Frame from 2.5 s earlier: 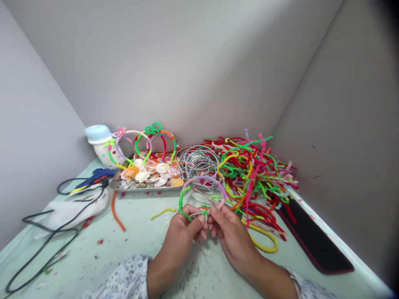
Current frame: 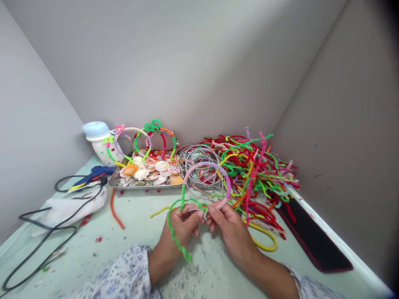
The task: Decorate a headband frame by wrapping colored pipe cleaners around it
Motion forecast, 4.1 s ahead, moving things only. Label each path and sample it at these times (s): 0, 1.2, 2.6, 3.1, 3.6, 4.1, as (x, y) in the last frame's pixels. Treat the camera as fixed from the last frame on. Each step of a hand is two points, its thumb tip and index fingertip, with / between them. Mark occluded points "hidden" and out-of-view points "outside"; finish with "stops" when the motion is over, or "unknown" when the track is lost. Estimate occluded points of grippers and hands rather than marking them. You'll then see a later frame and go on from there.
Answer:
headband wrapped in pink, purple and green: (206, 164) (201, 177) (202, 180) (203, 179) (209, 164) (207, 165)
green pipe cleaner: (170, 218) (165, 219) (167, 219) (170, 219) (176, 204) (177, 206)

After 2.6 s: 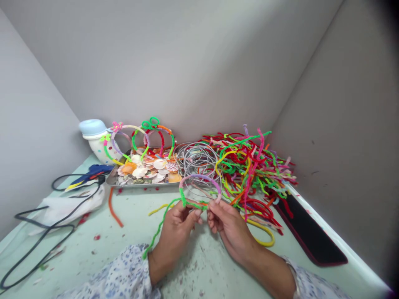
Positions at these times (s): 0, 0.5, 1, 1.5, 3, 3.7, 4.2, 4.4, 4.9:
headband wrapped in pink, purple and green: (200, 177) (201, 176) (207, 161) (205, 162) (202, 177) stops
green pipe cleaner: (165, 216) (168, 216) (174, 202) (175, 204) (180, 204) stops
left hand: (204, 209)/(205, 209) (203, 211)/(203, 209) (199, 206)/(204, 219) (202, 207)/(201, 215) (205, 212)/(205, 215) (205, 211)/(207, 211) (206, 213)/(206, 219) (206, 214)/(206, 218) (205, 213)/(207, 213)

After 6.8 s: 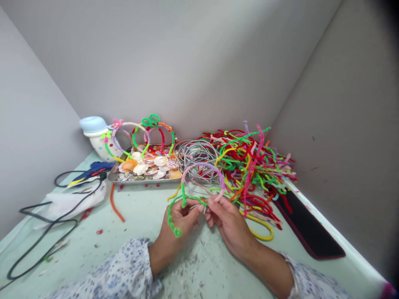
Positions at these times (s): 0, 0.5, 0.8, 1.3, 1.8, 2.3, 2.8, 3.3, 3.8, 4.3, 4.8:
headband wrapped in pink, purple and green: (203, 164) (203, 170) (203, 169) (202, 171) (203, 172) (212, 163) (213, 159) (216, 155) (218, 153) (216, 154) (203, 161)
green pipe cleaner: (173, 204) (172, 205) (173, 201) (168, 205) (169, 205) (190, 193) (190, 192) (192, 214) (203, 213) (200, 217) (190, 233)
left hand: (203, 207)/(203, 207) (206, 206)/(202, 210) (205, 205)/(202, 206) (204, 206)/(202, 210) (205, 206)/(204, 210) (204, 204)/(204, 198) (189, 194)/(182, 178) (196, 195)/(196, 198) (202, 203)/(199, 215) (196, 197)/(207, 206) (203, 198)/(202, 212)
right hand: (210, 199)/(207, 207) (209, 198)/(207, 207) (210, 198)/(208, 206) (209, 198)/(208, 209) (209, 197)/(208, 209) (216, 193)/(213, 199) (218, 192)/(218, 196) (218, 192)/(218, 194) (218, 190)/(218, 192) (217, 193)/(216, 194) (208, 202)/(206, 204)

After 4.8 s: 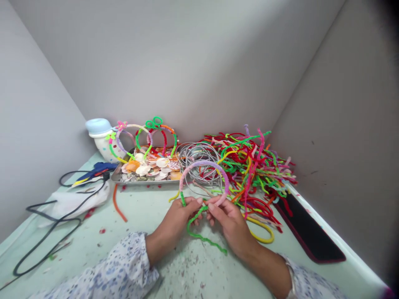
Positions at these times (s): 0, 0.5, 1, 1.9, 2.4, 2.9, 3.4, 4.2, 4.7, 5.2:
headband wrapped in pink, purple and green: (204, 163) (205, 163) (204, 163) (202, 164) (203, 169) (201, 175) (202, 176) (201, 178) (198, 180) (216, 156)
green pipe cleaner: (191, 233) (192, 234) (194, 231) (194, 232) (196, 233) (200, 234) (203, 234) (205, 236) (207, 214) (197, 198)
left hand: (204, 199)/(203, 214) (206, 203)/(201, 216) (207, 204)/(199, 216) (208, 205)/(199, 218) (208, 207)/(203, 217) (205, 210)/(207, 219) (204, 210)/(207, 211) (202, 214)/(206, 214) (204, 216)/(207, 214) (196, 201)/(187, 197)
right hand: (209, 203)/(207, 206) (209, 203)/(207, 205) (210, 200)/(207, 205) (210, 199)/(208, 209) (210, 199)/(210, 211) (211, 199)/(210, 212) (212, 198)/(211, 212) (212, 199)/(211, 213) (213, 200)/(212, 214) (221, 193)/(217, 194)

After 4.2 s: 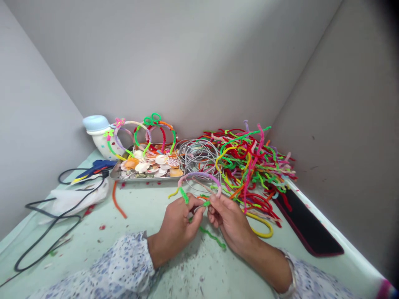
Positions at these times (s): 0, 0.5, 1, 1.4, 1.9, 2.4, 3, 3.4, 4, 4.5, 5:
headband wrapped in pink, purple and green: (200, 174) (198, 176) (215, 152) (211, 152) (209, 153) (207, 154) (200, 164) (200, 167) (199, 170) (199, 174) (205, 160)
green pipe cleaner: (204, 231) (206, 210) (197, 194) (196, 192) (192, 189) (200, 182) (209, 187) (218, 199) (219, 201) (221, 218) (218, 223)
left hand: (202, 209)/(205, 210) (203, 211)/(207, 210) (195, 197)/(187, 193) (204, 203)/(205, 204) (203, 205)/(203, 204) (203, 206)/(203, 206) (203, 205)/(202, 207) (202, 206)/(203, 207) (202, 206)/(203, 205) (201, 208)/(204, 208) (197, 204)/(204, 198)
right hand: (211, 195)/(211, 209) (212, 195)/(212, 209) (220, 189)/(216, 190) (214, 196)/(210, 196) (212, 198)/(208, 202) (211, 199)/(208, 203) (211, 197)/(209, 206) (211, 198)/(210, 208) (212, 195)/(210, 207) (211, 194)/(212, 210) (213, 193)/(211, 202)

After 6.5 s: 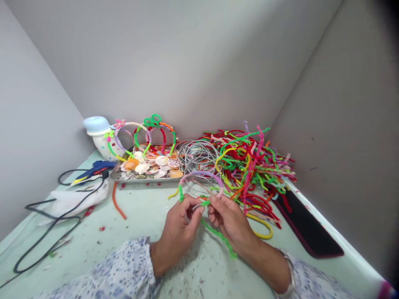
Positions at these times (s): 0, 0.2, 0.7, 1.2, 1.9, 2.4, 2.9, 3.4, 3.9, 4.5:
headband wrapped in pink, purple and green: (201, 174) (201, 174) (202, 174) (199, 174) (202, 175) (200, 172) (212, 156) (207, 157) (204, 159) (200, 164)
green pipe cleaner: (213, 231) (217, 231) (217, 230) (220, 231) (219, 230) (220, 233) (212, 213) (201, 193) (203, 187) (205, 186)
right hand: (212, 194)/(211, 208) (211, 195)/(211, 209) (213, 194)/(212, 208) (210, 196)/(211, 211) (215, 194)/(211, 204) (214, 194)/(212, 205) (217, 192)/(213, 194) (214, 195)/(210, 201) (212, 196)/(209, 205) (212, 196)/(209, 205)

